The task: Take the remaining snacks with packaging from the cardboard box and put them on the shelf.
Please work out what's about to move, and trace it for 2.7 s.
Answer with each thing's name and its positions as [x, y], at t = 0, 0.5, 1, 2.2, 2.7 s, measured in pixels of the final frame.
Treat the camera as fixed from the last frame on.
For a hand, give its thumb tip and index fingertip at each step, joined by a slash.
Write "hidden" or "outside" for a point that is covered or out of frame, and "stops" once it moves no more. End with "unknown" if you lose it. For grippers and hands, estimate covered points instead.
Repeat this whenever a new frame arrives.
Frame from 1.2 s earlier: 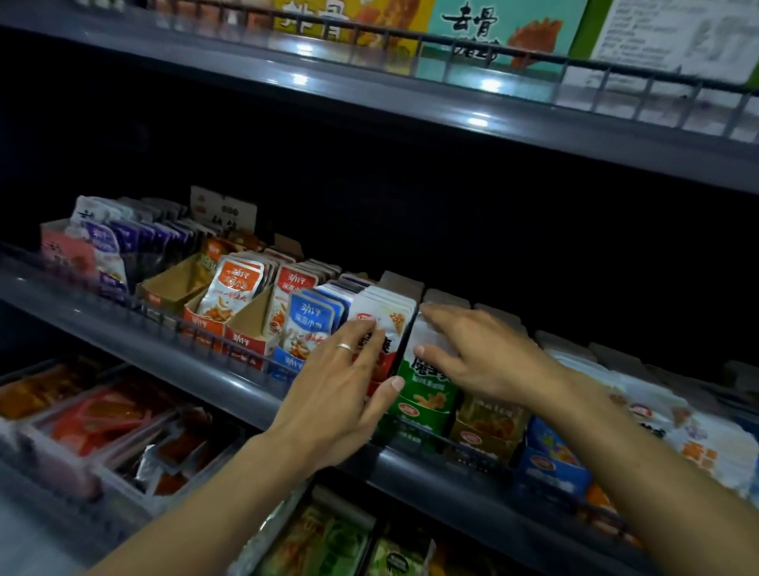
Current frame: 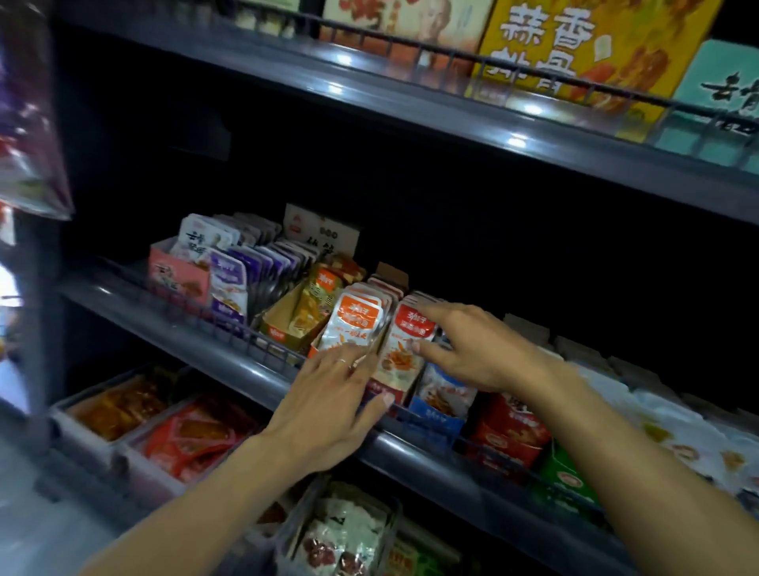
gold snack packets: [317, 297] [317, 297] [317, 297] [310, 304] [303, 308]
purple and white snack packet: [228, 286] [228, 286] [228, 286] [228, 286] [238, 272]
left hand: [391, 396]/[378, 361] [367, 374]/[338, 357] [378, 369]/[365, 333] [298, 330]/[282, 304] [262, 319]/[247, 274]
right hand: [409, 341]/[405, 310] [371, 317]/[364, 285] [372, 308]/[364, 298] [301, 276]/[302, 261] [248, 255]/[245, 244]

